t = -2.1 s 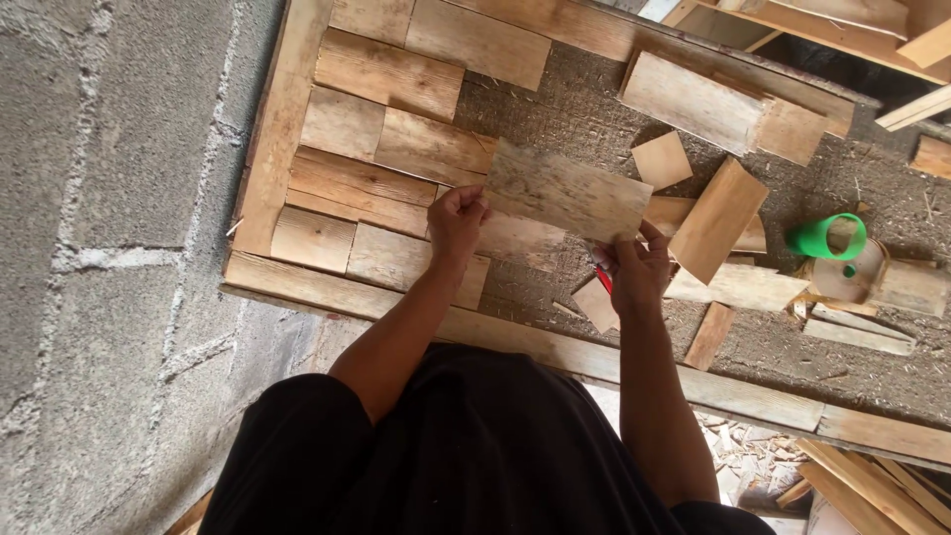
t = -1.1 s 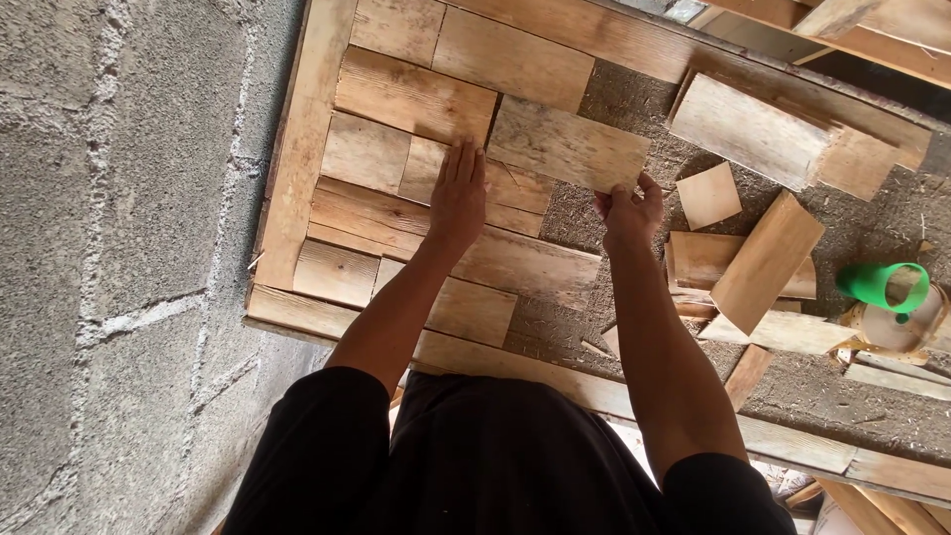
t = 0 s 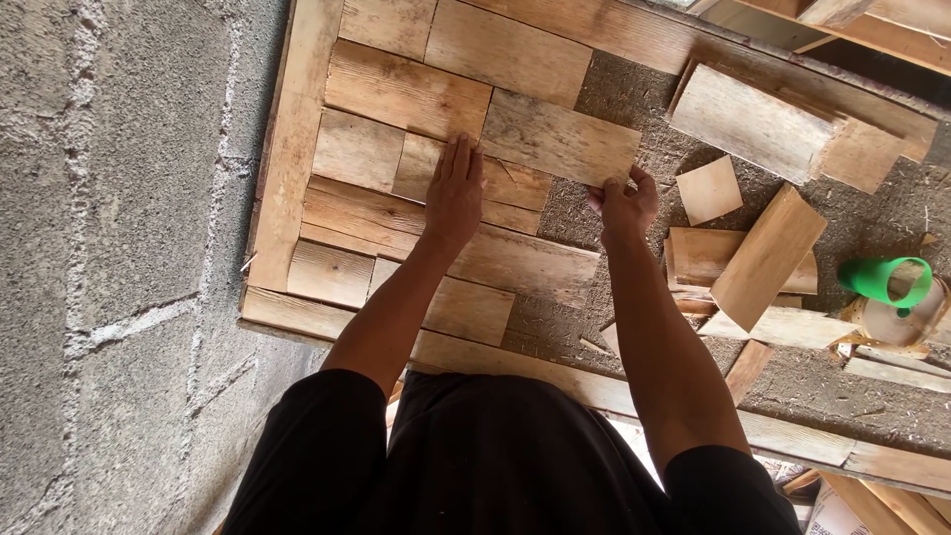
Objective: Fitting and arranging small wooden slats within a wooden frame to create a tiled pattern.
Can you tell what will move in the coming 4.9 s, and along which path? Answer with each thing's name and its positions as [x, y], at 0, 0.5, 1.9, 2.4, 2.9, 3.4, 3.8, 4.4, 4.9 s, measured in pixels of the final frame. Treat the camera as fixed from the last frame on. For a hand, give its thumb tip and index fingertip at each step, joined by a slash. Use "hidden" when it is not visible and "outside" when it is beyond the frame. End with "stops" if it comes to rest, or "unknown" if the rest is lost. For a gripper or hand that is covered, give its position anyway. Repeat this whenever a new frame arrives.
left hand: [482, 179]/[476, 144] [486, 176]/[476, 143] [485, 180]/[477, 145] [457, 168]/[416, 134] [458, 170]/[412, 134] [505, 161]/[485, 117] [543, 158]/[543, 112] stops
right hand: [612, 179]/[627, 169] [602, 189]/[628, 169] [606, 201]/[640, 176] [554, 195]/[558, 200] [543, 198]/[549, 202] [582, 189]/[618, 151] [581, 207]/[622, 133] stops

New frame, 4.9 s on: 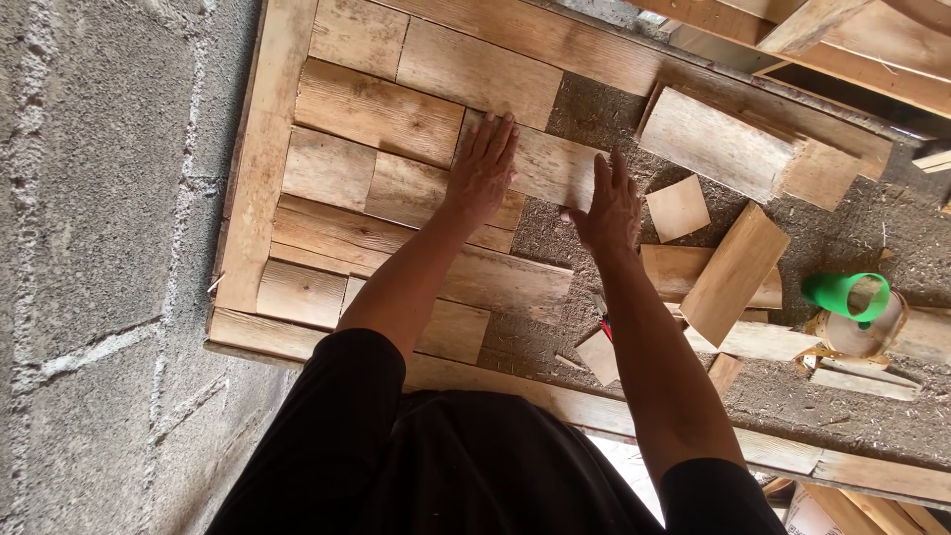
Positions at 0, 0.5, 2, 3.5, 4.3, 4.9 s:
red utility knife: [606, 328] [606, 328] [606, 328] [606, 328] [607, 338] [720, 395]
small pale wood offcuts: [599, 357] [599, 357] [599, 357] [599, 357] [602, 354] [713, 404]
left hand: [518, 173]/[516, 125] [518, 169]/[518, 124] [534, 202]/[532, 151] [502, 427]/[501, 409] [451, 457]/[449, 436] [545, 447]/[540, 420]
right hand: [560, 219]/[602, 155] [563, 216]/[600, 164] [605, 367]/[619, 348] [598, 372]/[636, 330] [610, 362]/[621, 354] [727, 417]/[739, 406]

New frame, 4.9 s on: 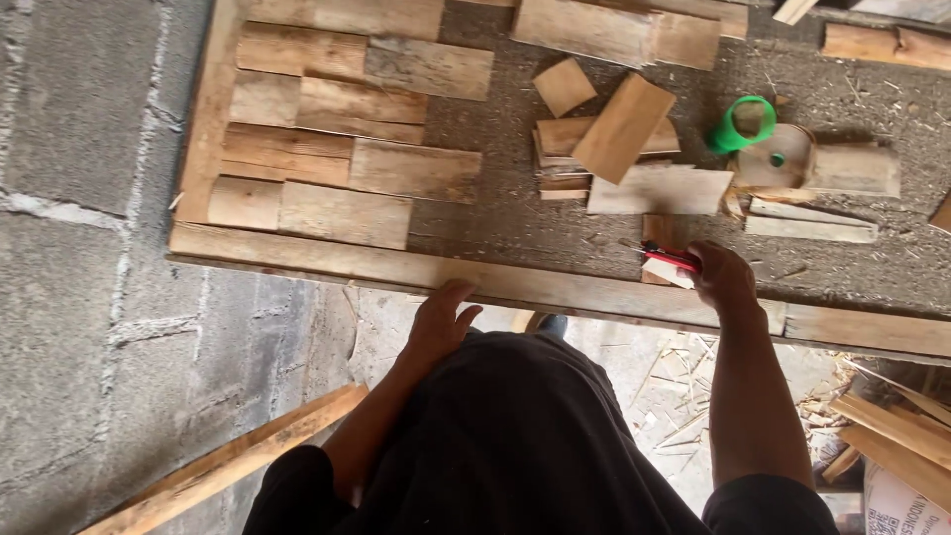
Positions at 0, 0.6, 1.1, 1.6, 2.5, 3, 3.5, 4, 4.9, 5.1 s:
smooth tan wooden slat: [624, 128] [624, 128] [624, 128] [624, 128] [736, 78] [717, 69] stops
red utility knife: [669, 259] [746, 244] [738, 229] stops
small pale wood offcuts: [667, 272] [746, 261] [748, 253] stops
stack of brown wooden slats: [566, 144] [566, 144] [566, 144] [600, 136] [681, 104] [666, 100] stops
whitish slat with jagged end: [660, 190] [660, 190] [660, 190] [660, 190] [741, 160] [727, 166] stops
green plastic cup: [743, 125] [743, 125] [743, 125] [743, 125] [743, 125] [743, 125] [793, 79] [837, 76] [879, 79] [884, 74]
roll of brown tape: [777, 159] [777, 159] [785, 152] [784, 150] [830, 157] [825, 155] [818, 165] stops
left hand: [479, 308]/[471, 286] [547, 251]/[522, 228] [572, 172]/[527, 163] [603, 168]/[559, 146] [660, 164]/[628, 139] [618, 194]/[607, 169] [615, 207]/[600, 181] stops
right hand: [675, 270]/[685, 259] [743, 271]/[761, 235] [759, 205]/[775, 156] [764, 189]/[772, 147] [805, 195]/[827, 154] [829, 195]/[836, 153] [805, 81]/[810, 82] [864, 76]/[866, 78] [886, 86]/[893, 81] [892, 82]/[890, 68]

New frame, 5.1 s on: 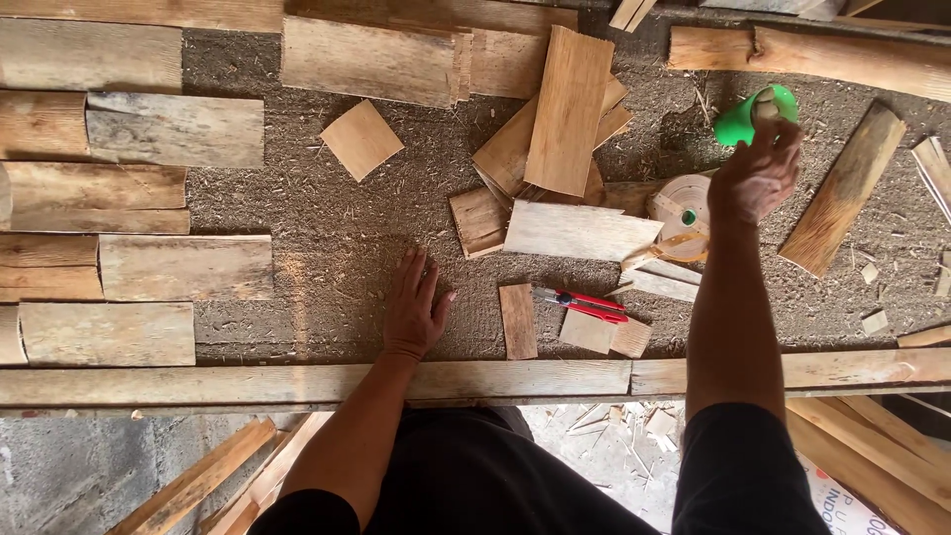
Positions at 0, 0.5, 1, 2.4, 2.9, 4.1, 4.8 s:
smooth tan wooden slat: [568, 111] [568, 111] [568, 111] [568, 111] [581, 114] [423, 344] [406, 351]
left hand: [451, 291]/[433, 262] [451, 291]/[435, 265] [441, 292]/[433, 269] [403, 418]/[392, 416] [390, 426]/[381, 412] [330, 339]/[339, 323] [323, 361]/[317, 336]
right hand: [756, 138]/[754, 122] [606, 277]/[600, 270] [588, 331]/[592, 312] [599, 266]/[605, 243] [582, 195]/[602, 168] [506, 394]/[506, 398] [465, 375]/[471, 354]

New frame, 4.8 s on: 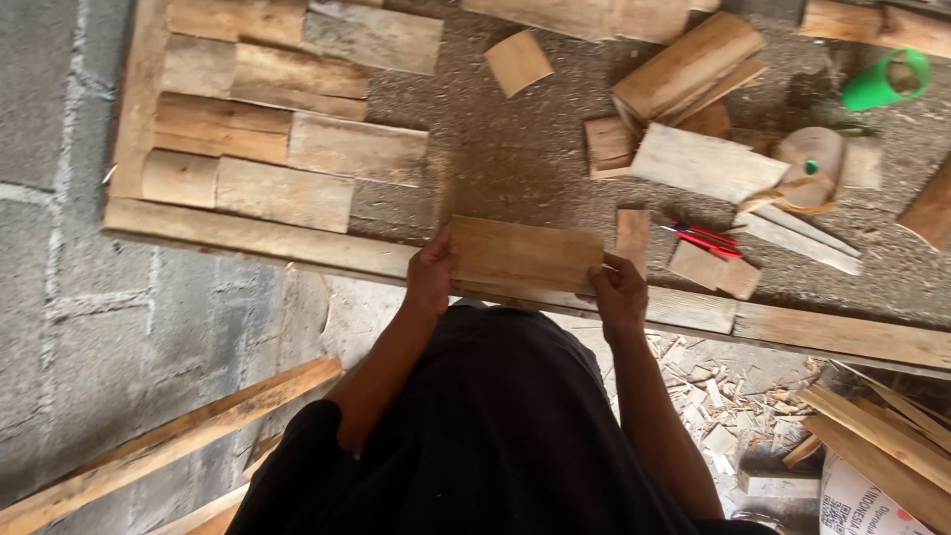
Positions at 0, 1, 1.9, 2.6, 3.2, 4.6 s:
smooth tan wooden slat: [526, 256] [407, 223] [406, 223] [405, 224] [405, 225] [422, 235]
left hand: [457, 247]/[453, 226] [334, 210]/[337, 205] [335, 209]/[333, 207] [334, 210]/[331, 208] [338, 213]/[327, 210] [345, 206]/[345, 206]
right hand: [591, 269]/[595, 255] [468, 236]/[473, 233] [469, 234]/[475, 230] [469, 235]/[474, 232] [472, 238]/[476, 234] [518, 251]/[524, 243]

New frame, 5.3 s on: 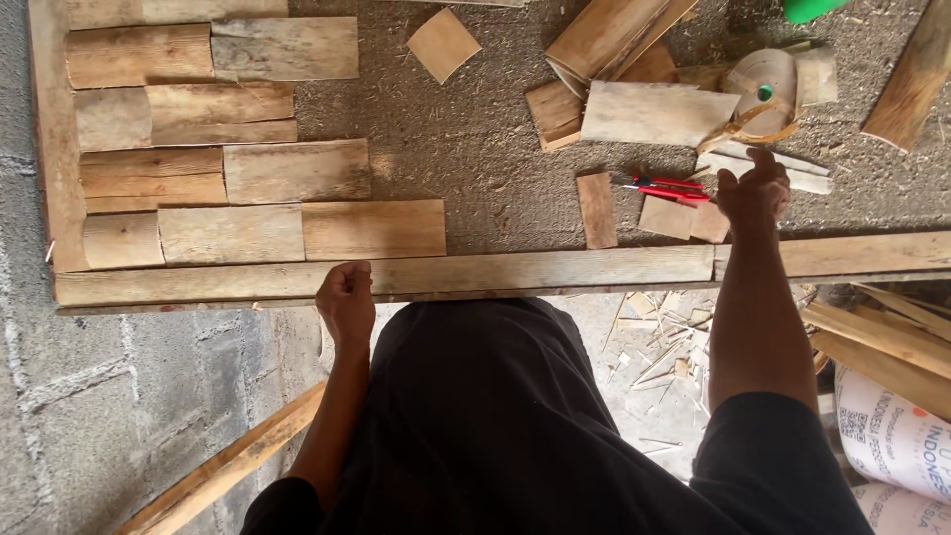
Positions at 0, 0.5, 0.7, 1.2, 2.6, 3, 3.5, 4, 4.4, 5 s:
stack of brown wooden slats: [614, 37] [614, 37] [614, 37] [614, 37] [614, 37] [617, 17] [626, 11] [613, 23] stops
roll of brown tape: [762, 89] [773, 93] [775, 97] [799, 128] [797, 164] stops
small square wood piece: [444, 45] [444, 45] [444, 45] [444, 45] [444, 45] [444, 45] [444, 45] [460, 58] [458, 85] [663, 135]
left hand: [363, 265]/[364, 269] [397, 289]/[394, 291] [410, 286]/[405, 288] [436, 268]/[431, 270] [429, 291]/[424, 289] [421, 302]/[417, 300] [400, 291]/[397, 288] [345, 271]/[342, 267] [328, 255]/[328, 252] [371, 240]/[369, 238]
right hand: [722, 176]/[751, 154] [734, 151]/[767, 117] [739, 148]/[766, 113] [762, 174]/[794, 152] [574, 76]/[601, 25] [570, 71]/[595, 24] [544, 63]/[558, 29] [474, 78]/[450, 31] [475, 95]/[427, 61] [630, 162]/[675, 101]

